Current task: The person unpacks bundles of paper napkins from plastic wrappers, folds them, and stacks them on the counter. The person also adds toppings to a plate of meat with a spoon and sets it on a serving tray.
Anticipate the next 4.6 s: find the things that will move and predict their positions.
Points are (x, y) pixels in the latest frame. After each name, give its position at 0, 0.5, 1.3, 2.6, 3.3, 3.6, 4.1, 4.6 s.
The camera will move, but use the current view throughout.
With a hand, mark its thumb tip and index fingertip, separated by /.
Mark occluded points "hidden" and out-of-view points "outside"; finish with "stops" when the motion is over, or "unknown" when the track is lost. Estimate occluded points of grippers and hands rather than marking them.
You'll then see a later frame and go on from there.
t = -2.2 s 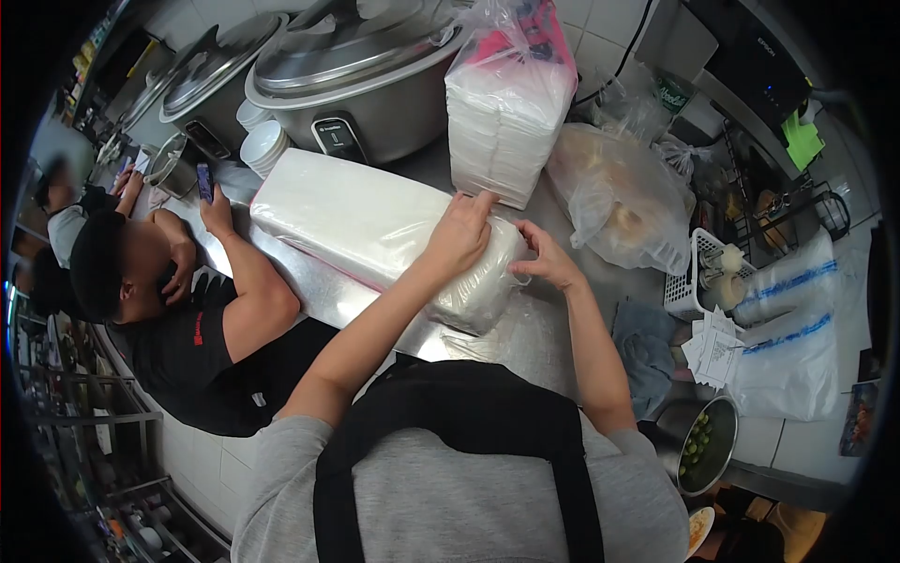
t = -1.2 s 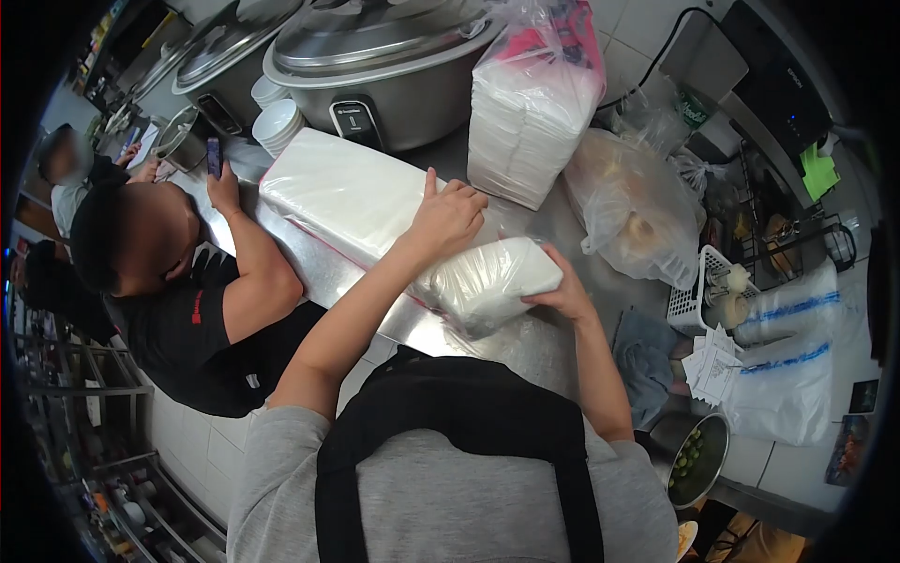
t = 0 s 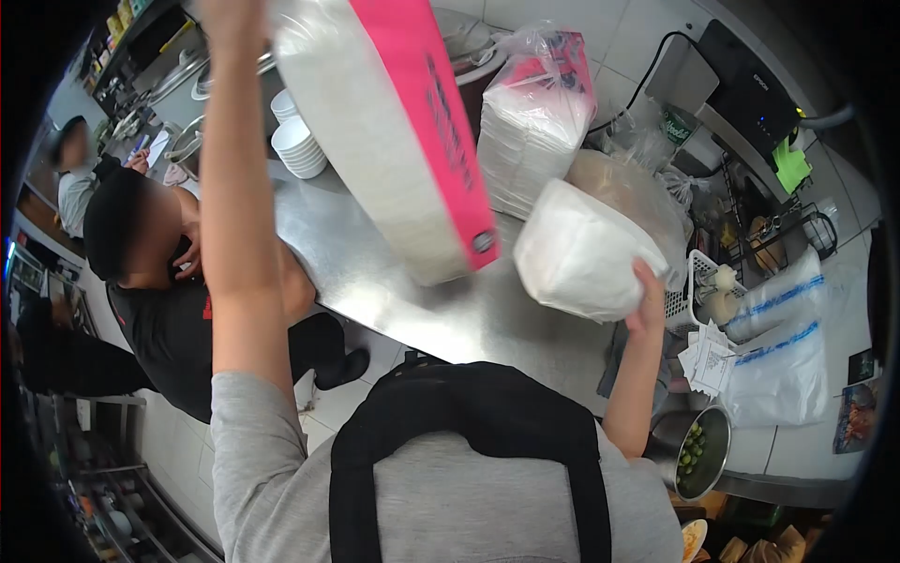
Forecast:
pink and clear plastic napkin pack: (394, 127) (180, 141) (449, 143) (700, 269) (692, 272) stops
stack of white paper napkins: (586, 253) (462, 193) hidden (442, 244) (442, 244) (436, 252) (433, 248) (429, 249)
right hand: (641, 257)/(641, 242) (481, 226)/(504, 184) (639, 243)/(590, 145) (713, 273)/(732, 263) (488, 244)/(496, 215) (434, 236)/(434, 204) (472, 258)/(466, 240) (472, 257)/(473, 257)

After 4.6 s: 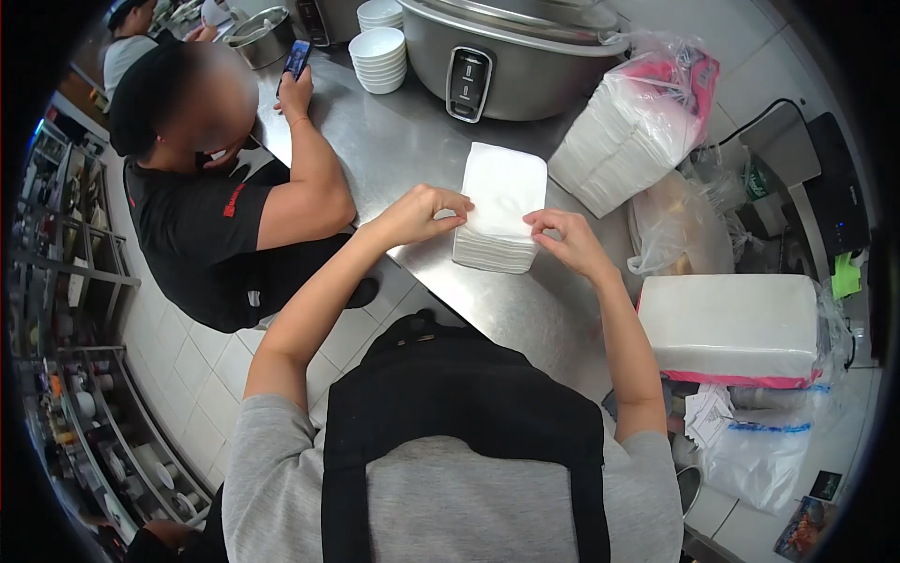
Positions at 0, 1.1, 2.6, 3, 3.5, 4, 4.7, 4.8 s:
stack of white paper napkins: (501, 208) (505, 235) (506, 264) stops
white paper napkin: (503, 190) (507, 224) (523, 237) (522, 236) (557, 200) (587, 247) stops
left hand: (461, 220)/(464, 211) (464, 256)/(498, 239) (523, 248)/(528, 209) (504, 260)/(513, 213) (501, 296)/(515, 272) (499, 273)/(498, 267) (489, 249)/(490, 243) (487, 237)/(487, 233)
right hand: (540, 232)/(541, 232) (537, 273)/(526, 253) (549, 230)/(556, 235) (501, 280)/(518, 234) (578, 241)/(575, 213) (574, 283)/(572, 247) (534, 248)/(534, 244) (534, 240)/(534, 238)

